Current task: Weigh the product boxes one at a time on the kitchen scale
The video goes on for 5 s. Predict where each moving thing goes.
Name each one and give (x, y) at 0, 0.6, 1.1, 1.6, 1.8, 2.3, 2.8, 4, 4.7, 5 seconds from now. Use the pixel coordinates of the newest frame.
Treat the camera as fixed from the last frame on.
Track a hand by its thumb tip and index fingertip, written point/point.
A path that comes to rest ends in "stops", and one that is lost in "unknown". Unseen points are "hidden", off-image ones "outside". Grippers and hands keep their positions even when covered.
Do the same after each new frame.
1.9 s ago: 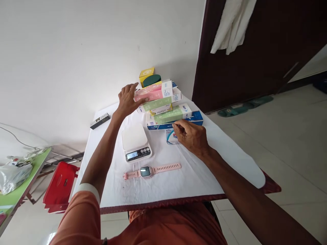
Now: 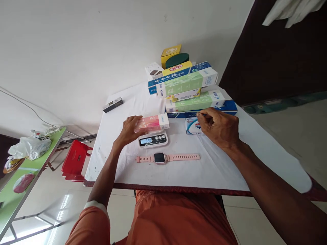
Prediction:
pink toothpaste box: (151, 123) (114, 113) stops
green toothpaste box: (186, 84) (186, 84) (186, 84) (184, 81) (185, 82) (164, 96) (149, 124) (148, 124) (113, 106) (112, 106)
left hand: (146, 131)/(143, 118) (114, 118)/(110, 112) (115, 113)/(111, 110) (174, 90)/(166, 75) (179, 93)/(171, 80) (157, 108)/(151, 94) (143, 131)/(140, 120) (143, 130)/(141, 120) (112, 112)/(109, 107) (123, 99)/(114, 87)
right hand: (198, 114)/(198, 119) (196, 114)/(197, 118) (198, 113)/(198, 118) (202, 109)/(200, 116) (203, 109)/(199, 115) (201, 111)/(199, 116) stops

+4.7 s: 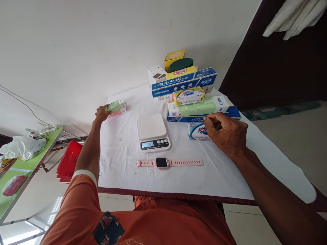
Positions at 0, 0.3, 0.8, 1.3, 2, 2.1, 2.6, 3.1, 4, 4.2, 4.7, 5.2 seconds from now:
blue toothpaste box: (184, 83) (184, 83) (188, 80) (183, 73) (152, 126) (153, 126) (152, 127) (152, 127) (114, 121) (113, 118) stops
left hand: (113, 113)/(110, 108) (126, 100)/(116, 87) (172, 89)/(170, 78) (166, 90)/(161, 80) (142, 133)/(139, 123) (143, 134)/(140, 122) (102, 126)/(96, 118) (144, 131)/(136, 116) (112, 127)/(110, 120) (112, 123)/(110, 117) (133, 106)/(131, 98) (194, 104)/(187, 92)
right hand: (205, 118)/(206, 122) (206, 116)/(205, 121) (212, 113)/(209, 118) (211, 113)/(208, 119) (207, 116)/(206, 121) (207, 116)/(207, 121) (208, 116)/(207, 121) (207, 116)/(207, 121) (205, 118)/(204, 121) (206, 117)/(206, 121) (210, 115)/(208, 121) (213, 113)/(211, 118)

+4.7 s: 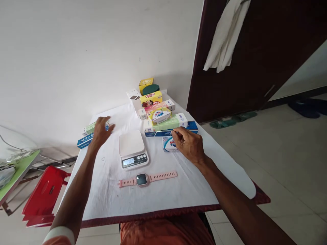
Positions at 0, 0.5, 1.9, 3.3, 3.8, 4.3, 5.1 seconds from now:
yellow and white soap box: (159, 115) (161, 114) (126, 145) (95, 147) (92, 149) stops
green toothpaste box: (166, 124) (166, 124) (166, 124) (166, 124) (166, 124) (168, 122) (130, 145)
left hand: (113, 126)/(111, 119) (163, 122)/(157, 113) (96, 144)/(97, 140) (97, 150)/(94, 144) (127, 133)/(124, 123) (165, 130)/(161, 120) (128, 153)/(125, 142)

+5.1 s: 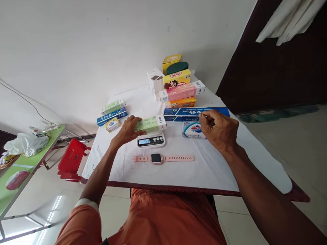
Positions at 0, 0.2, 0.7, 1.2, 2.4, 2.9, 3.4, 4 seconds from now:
green toothpaste box: (148, 125) (148, 125) (147, 126) (147, 126) (113, 113) stops
blue toothpaste box: (196, 114) (196, 114) (196, 114) (196, 114) (196, 114) (196, 114) (197, 114) (176, 107)
left hand: (145, 133)/(143, 122) (146, 133)/(144, 123) (117, 123)/(113, 117) (126, 127)/(123, 120) (112, 119)/(108, 114) (136, 111)/(133, 99) (187, 118)/(189, 111) (163, 116)/(164, 104)
right hand: (200, 115)/(199, 119) (200, 115)/(199, 120) (200, 114)/(200, 119) (189, 120)/(188, 126) (167, 135)/(167, 138) (164, 136)/(164, 141) stops

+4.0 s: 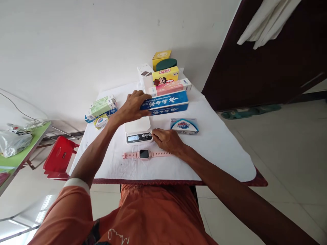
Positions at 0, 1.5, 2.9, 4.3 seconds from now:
blue toothpaste box: (163, 103) (137, 121) (100, 116) (100, 116)
pink toothpaste box: (169, 88) (169, 88) (169, 88) (136, 110)
left hand: (151, 113)/(153, 100) (133, 125)/(127, 113) (139, 111)/(139, 99) (130, 118)/(126, 108)

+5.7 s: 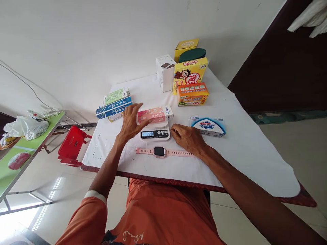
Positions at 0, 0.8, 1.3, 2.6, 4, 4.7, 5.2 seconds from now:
pink toothpaste box: (152, 115) (116, 123) stops
blue and white soap box: (207, 126) (207, 126) (207, 126) (149, 117) (148, 118) (115, 116) (113, 116)
left hand: (149, 119)/(143, 105) (114, 127)/(113, 120) (135, 116)/(132, 106) (149, 122)/(150, 112) (149, 123)/(146, 110) (116, 119)/(115, 111) (150, 106)/(147, 91)

